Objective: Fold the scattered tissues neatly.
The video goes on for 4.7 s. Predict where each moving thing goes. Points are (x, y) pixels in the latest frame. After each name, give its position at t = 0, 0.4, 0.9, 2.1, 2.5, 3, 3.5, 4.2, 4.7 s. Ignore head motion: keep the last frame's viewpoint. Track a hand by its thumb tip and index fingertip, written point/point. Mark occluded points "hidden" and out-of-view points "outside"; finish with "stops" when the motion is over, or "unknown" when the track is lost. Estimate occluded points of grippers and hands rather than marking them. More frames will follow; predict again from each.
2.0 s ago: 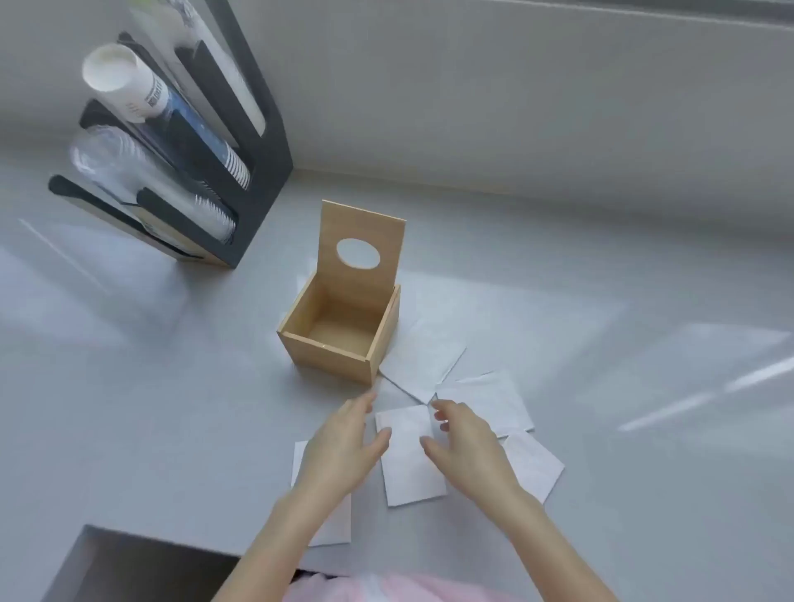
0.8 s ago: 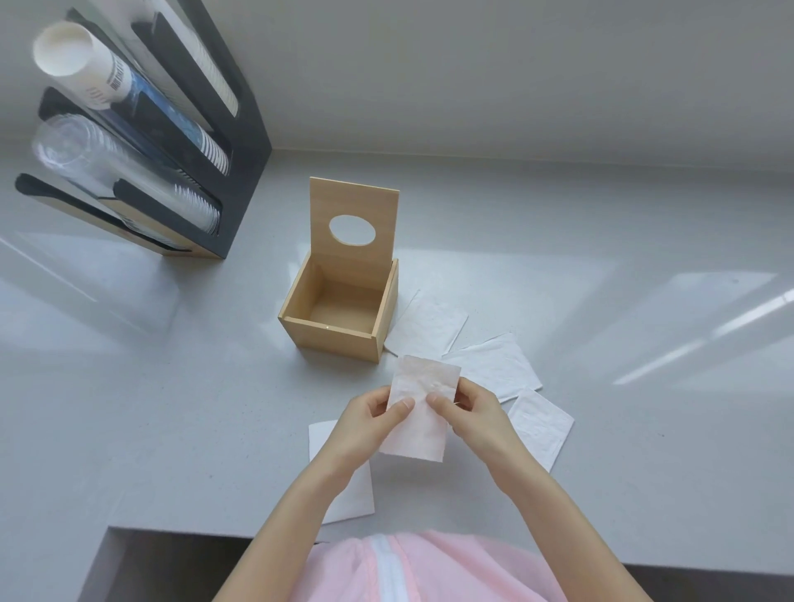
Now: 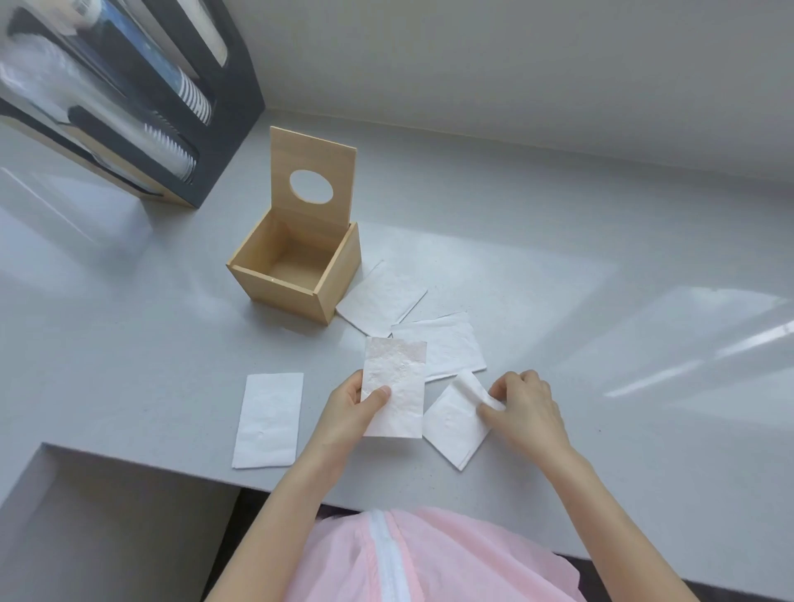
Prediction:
white folded tissue: (459, 420) (457, 408) (429, 386) (395, 394) (391, 392) hidden hidden hidden hidden
white folded tissue: (440, 345) (440, 345) (440, 345) (434, 350) (446, 363) (404, 375) (393, 389) (279, 389) (206, 387)
left hand: (388, 386)/(397, 374) (388, 379)/(401, 364) (400, 371)/(422, 369) (384, 389)/(396, 378) (376, 387)/(391, 377) (389, 380)/(400, 370) (359, 373)/(392, 372) (255, 392)/(270, 376) (180, 391)/(197, 374)
right hand: (485, 402)/(492, 391) (471, 395)/(466, 391) (435, 361)/(429, 357) (441, 337)/(443, 317) (457, 351)/(468, 357) (410, 374)/(405, 362) (404, 383)/(415, 388) (322, 361)/(318, 358) (286, 402)/(297, 366)

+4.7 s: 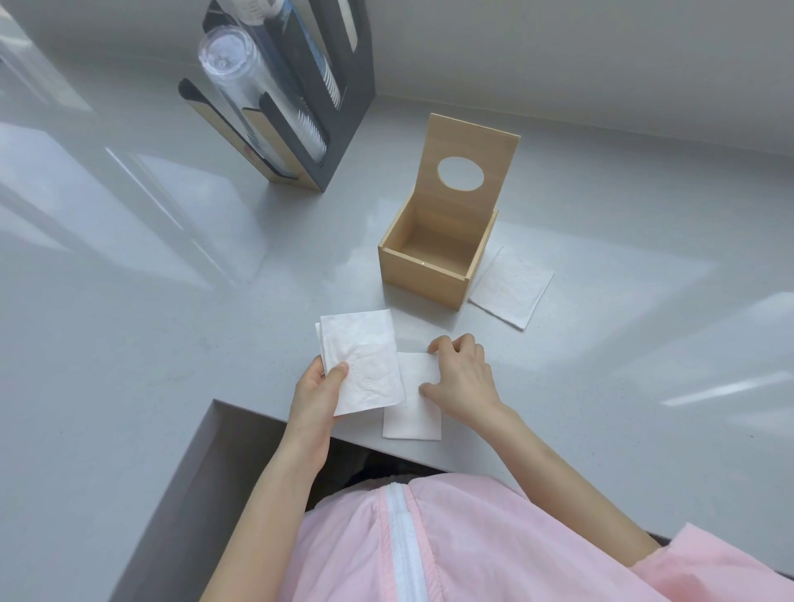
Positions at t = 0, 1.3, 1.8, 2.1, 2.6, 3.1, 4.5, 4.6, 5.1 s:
white folded tissue: (413, 396) (419, 357) (444, 348) (453, 343) (452, 343) (446, 344) hidden hidden hidden
white folded tissue: (511, 288) (511, 288) (511, 288) (511, 288) (506, 288) (514, 303) (439, 342) (436, 338) (434, 333)
left hand: (345, 363)/(359, 349) (394, 346)/(424, 341) (427, 346)/(440, 336) (435, 343)/(447, 332) (433, 342)/(446, 331) (432, 342)/(446, 333) (432, 339)/(439, 324) (431, 336)/(440, 319) (405, 312)/(411, 310)
right hand: (428, 381)/(432, 348) (431, 337)/(435, 334) (499, 301)/(495, 306) (530, 280)/(555, 269) (529, 295)/(535, 300) (521, 304)/(512, 288) (467, 337)/(473, 333) (456, 346)/(456, 348) (454, 352)/(458, 344)

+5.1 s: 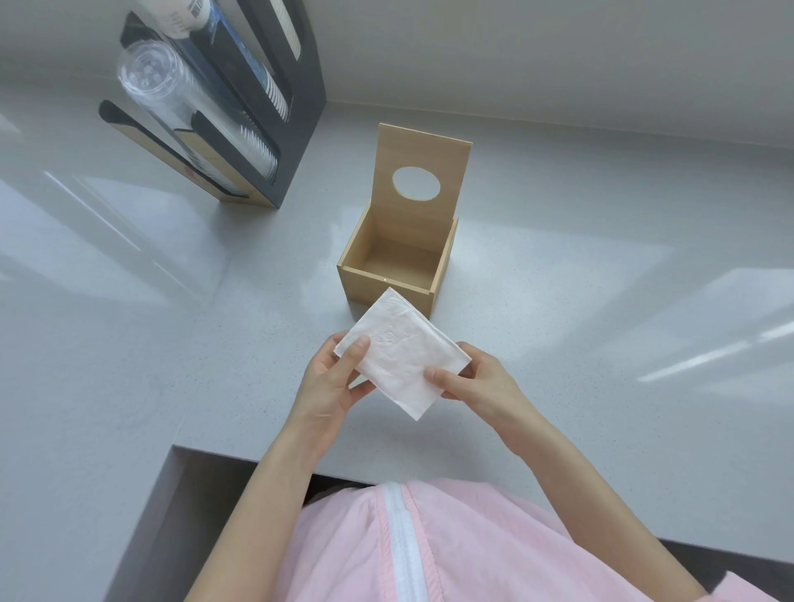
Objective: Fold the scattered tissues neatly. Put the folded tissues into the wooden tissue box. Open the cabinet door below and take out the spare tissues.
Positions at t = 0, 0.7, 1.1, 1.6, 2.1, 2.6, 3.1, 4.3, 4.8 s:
white folded tissue: (402, 354) (399, 255) (396, 242) (397, 268) stops
left hand: (369, 335)/(376, 331) (365, 233)/(368, 235) (368, 220)/(365, 220) (369, 242)/(379, 240) (378, 242)/(380, 238) (383, 265)/(369, 279) (378, 294)/(379, 247) outside/(348, 514) (404, 570)/(378, 517)
right hand: (424, 371)/(427, 363) (440, 246)/(439, 252) (444, 228)/(446, 235) (421, 252)/(412, 251) (428, 240)/(421, 245) (425, 264)/(430, 283) (416, 291)/(415, 254) (454, 573)/(436, 498) (460, 601)/(442, 535)

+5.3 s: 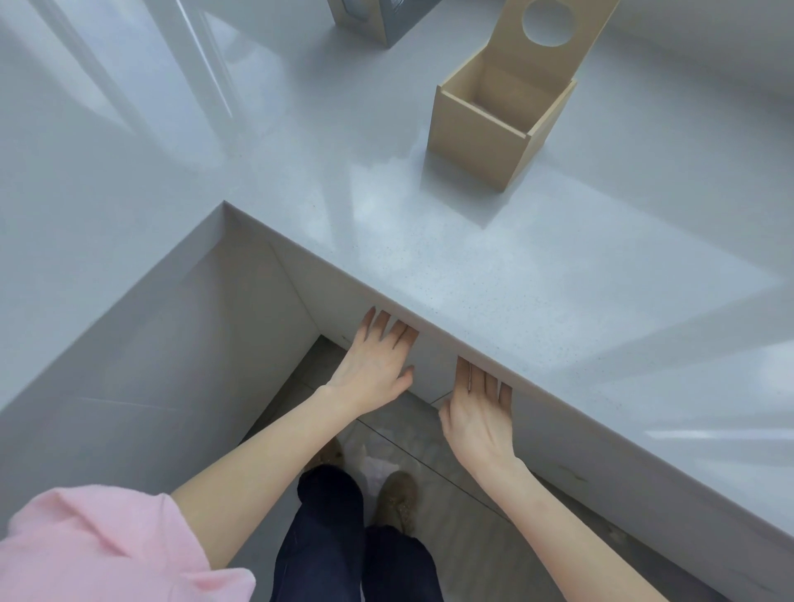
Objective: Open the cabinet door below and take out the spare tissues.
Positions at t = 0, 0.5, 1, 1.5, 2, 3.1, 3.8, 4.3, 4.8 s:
white cabinet door: (352, 310) (349, 318) (308, 360) (220, 382) (197, 377) (166, 344) stops
left hand: (402, 369)/(400, 340) (408, 377)/(409, 342) (333, 411)/(332, 405) (206, 443)/(216, 422) (163, 444)/(189, 409) (339, 339)/(341, 301) (361, 310)/(355, 296) (375, 303)/(368, 299) (367, 312)/(361, 304)
right hand: (459, 429)/(465, 380) (456, 417)/(461, 367) (356, 471)/(356, 440) (175, 526)/(182, 492) (116, 523)/(141, 475) (355, 367)/(382, 336) (390, 320)/(410, 319) (385, 309)/(411, 304) (374, 316)/(388, 308)

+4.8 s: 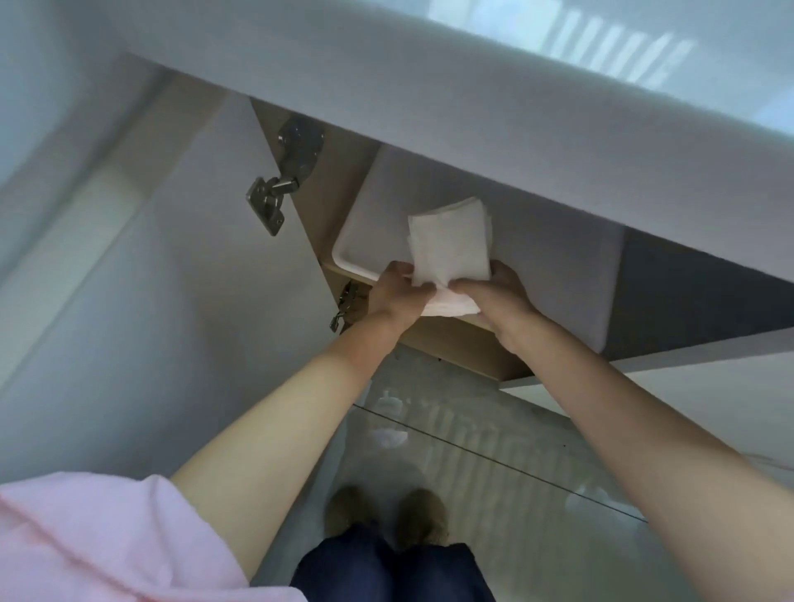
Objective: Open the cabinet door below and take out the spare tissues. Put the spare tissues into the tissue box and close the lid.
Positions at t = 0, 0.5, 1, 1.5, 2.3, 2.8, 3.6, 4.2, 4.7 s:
stack of spare white tissues: (449, 256) (395, 411) (313, 514) hidden hidden hidden hidden hidden hidden
left hand: (435, 283)/(415, 271) (390, 390)/(405, 384) (363, 447)/(368, 401) unknown
right hand: (449, 286)/(462, 270) (405, 444)/(415, 401) (389, 505)/(431, 424) unknown

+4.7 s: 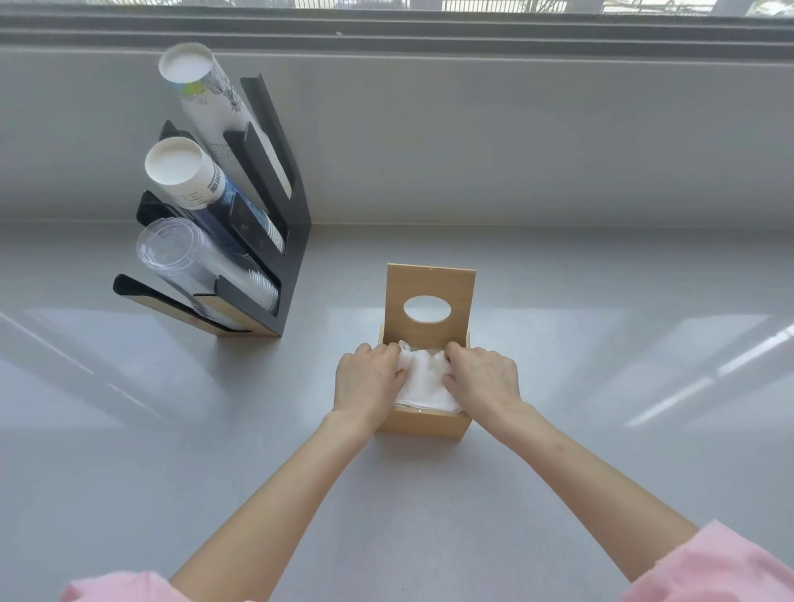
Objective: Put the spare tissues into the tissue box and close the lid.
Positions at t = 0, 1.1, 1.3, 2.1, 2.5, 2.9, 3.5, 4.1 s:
wooden tissue box lid with oval hole: (428, 307) (428, 307) (428, 307) (427, 309) (427, 309) (425, 321) (425, 357) (424, 364)
left hand: (397, 355)/(388, 354) (406, 388)/(389, 387) (408, 384)/(403, 381) (408, 284)/(407, 244) (398, 275)/(400, 266) (396, 309)/(397, 304) (394, 393)/(403, 378) (392, 400)/(400, 383)
right hand: (462, 365)/(456, 363) (458, 389)/(453, 405) (448, 377)/(440, 390) (458, 283)/(450, 258) (459, 283)/(448, 270) (458, 311)/(454, 308) (463, 390)/(450, 367) (457, 404)/(448, 374)

